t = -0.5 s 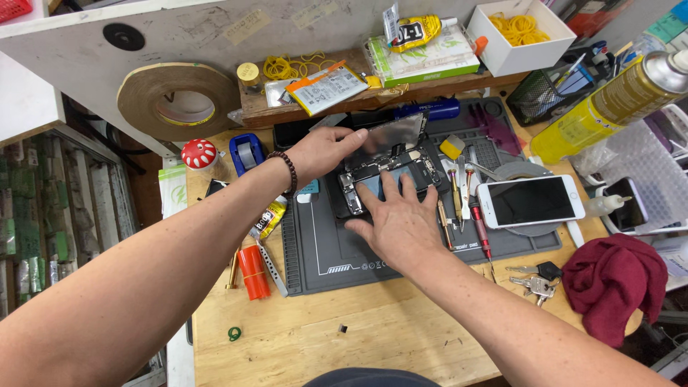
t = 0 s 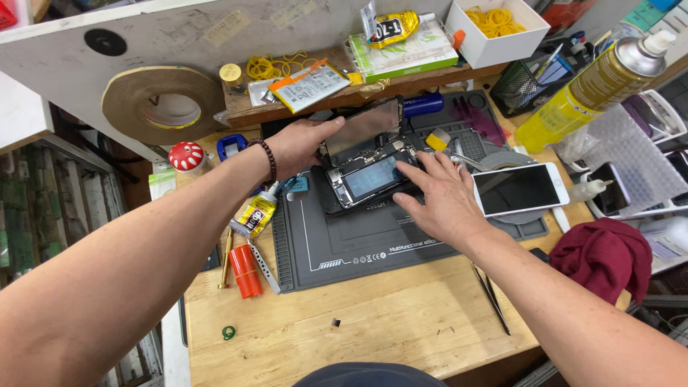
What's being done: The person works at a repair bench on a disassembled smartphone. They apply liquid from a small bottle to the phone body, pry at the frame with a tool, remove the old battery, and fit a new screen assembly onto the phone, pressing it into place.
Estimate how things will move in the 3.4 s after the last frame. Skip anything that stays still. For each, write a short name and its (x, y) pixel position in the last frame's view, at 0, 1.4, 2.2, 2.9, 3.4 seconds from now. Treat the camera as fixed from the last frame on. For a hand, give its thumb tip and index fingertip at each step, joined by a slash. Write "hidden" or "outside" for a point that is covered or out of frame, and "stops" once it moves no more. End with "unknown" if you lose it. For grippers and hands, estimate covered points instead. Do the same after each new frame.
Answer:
black smartphone with hinged screen assembly: (367, 142) (375, 150) (380, 177) (378, 191) (377, 189)
purple plastic film: (480, 119) (480, 119) (480, 119) (470, 126) (444, 159)
left hand: (341, 120)/(345, 130) (351, 141)/(351, 150) (352, 211)/(362, 156) (354, 226)/(356, 176) (356, 218)/(353, 175)
right hand: (399, 199)/(402, 163) (407, 194)/(406, 187) (478, 153)/(486, 145) (478, 152)/(501, 129) (469, 163)/(469, 170)

